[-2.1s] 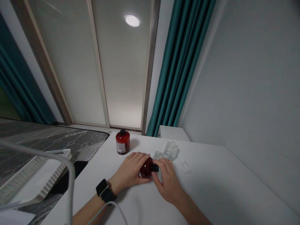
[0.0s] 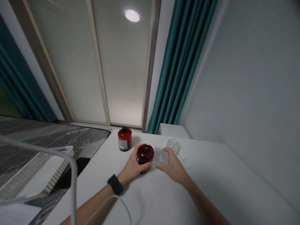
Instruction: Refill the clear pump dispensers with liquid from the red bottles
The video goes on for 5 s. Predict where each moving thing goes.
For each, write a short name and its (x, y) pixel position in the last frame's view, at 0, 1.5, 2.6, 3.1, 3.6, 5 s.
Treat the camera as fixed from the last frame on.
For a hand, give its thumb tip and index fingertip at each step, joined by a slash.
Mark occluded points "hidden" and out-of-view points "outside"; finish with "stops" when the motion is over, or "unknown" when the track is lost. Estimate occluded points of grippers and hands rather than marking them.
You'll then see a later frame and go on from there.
red bottle: (144, 157) (146, 162) (151, 167) (154, 167) (153, 166) (152, 165)
clear square dispenser bottle: (161, 157) (163, 167) (167, 173) (167, 172) (165, 168) (162, 164)
left hand: (151, 163)/(146, 146) (149, 175)/(150, 151) (154, 181)/(154, 156) (157, 179)/(155, 156) (158, 177)/(153, 155) (158, 174)/(151, 153)
right hand: (159, 165)/(163, 150) (163, 176)/(172, 150) (168, 179)/(172, 154) (170, 177)/(170, 150) (168, 173)/(166, 145) (166, 170)/(163, 141)

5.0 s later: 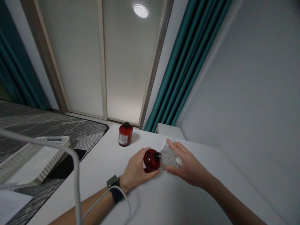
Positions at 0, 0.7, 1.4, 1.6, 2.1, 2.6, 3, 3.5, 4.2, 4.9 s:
right hand: (166, 166)/(165, 139) (165, 165)/(164, 139) (165, 165)/(162, 138) (164, 165)/(162, 138) (164, 164)/(162, 137) (164, 164)/(161, 137) (166, 164)/(166, 145) (166, 163)/(167, 146) (166, 163)/(166, 147) (165, 163)/(165, 145)

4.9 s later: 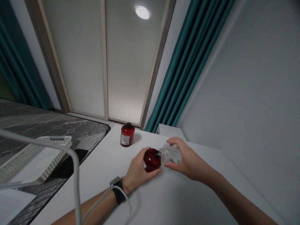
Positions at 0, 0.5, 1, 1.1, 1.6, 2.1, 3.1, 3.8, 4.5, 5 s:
right hand: (167, 163)/(167, 145) (167, 163)/(167, 145) (168, 163)/(166, 145) (167, 163)/(166, 145) (167, 164)/(165, 145) (167, 164)/(165, 144) (167, 163)/(163, 145) (166, 164)/(162, 146) stops

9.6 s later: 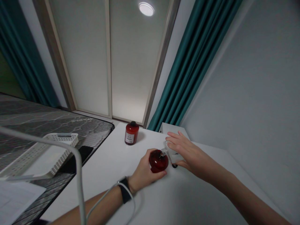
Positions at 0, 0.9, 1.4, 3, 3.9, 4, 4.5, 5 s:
red bottle: (158, 161) (158, 161) (158, 161) (156, 160) (151, 156) stops
clear square dispenser bottle: (174, 153) (174, 151) (174, 150) (177, 149) (173, 159) (172, 160) (172, 140) (164, 132)
left hand: (164, 172)/(159, 151) (164, 171)/(158, 151) (164, 171)/(158, 151) (162, 167)/(157, 148) (154, 159)/(152, 141) (154, 159)/(152, 141) (146, 137)/(149, 133) (158, 126)/(160, 121)
right hand: (174, 161)/(165, 148) (177, 155)/(164, 149) (175, 153)/(164, 151) (175, 156)/(176, 136) unknown

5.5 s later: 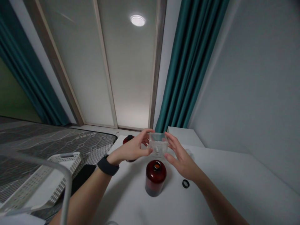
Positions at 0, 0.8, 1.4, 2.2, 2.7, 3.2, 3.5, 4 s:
left hand: (154, 150)/(156, 133) (152, 158)/(158, 134) (151, 158)/(156, 138) (151, 156)/(158, 138) (150, 155)/(158, 137) stops
right hand: (164, 154)/(164, 134) (163, 157)/(162, 138) (164, 157)/(162, 139) stops

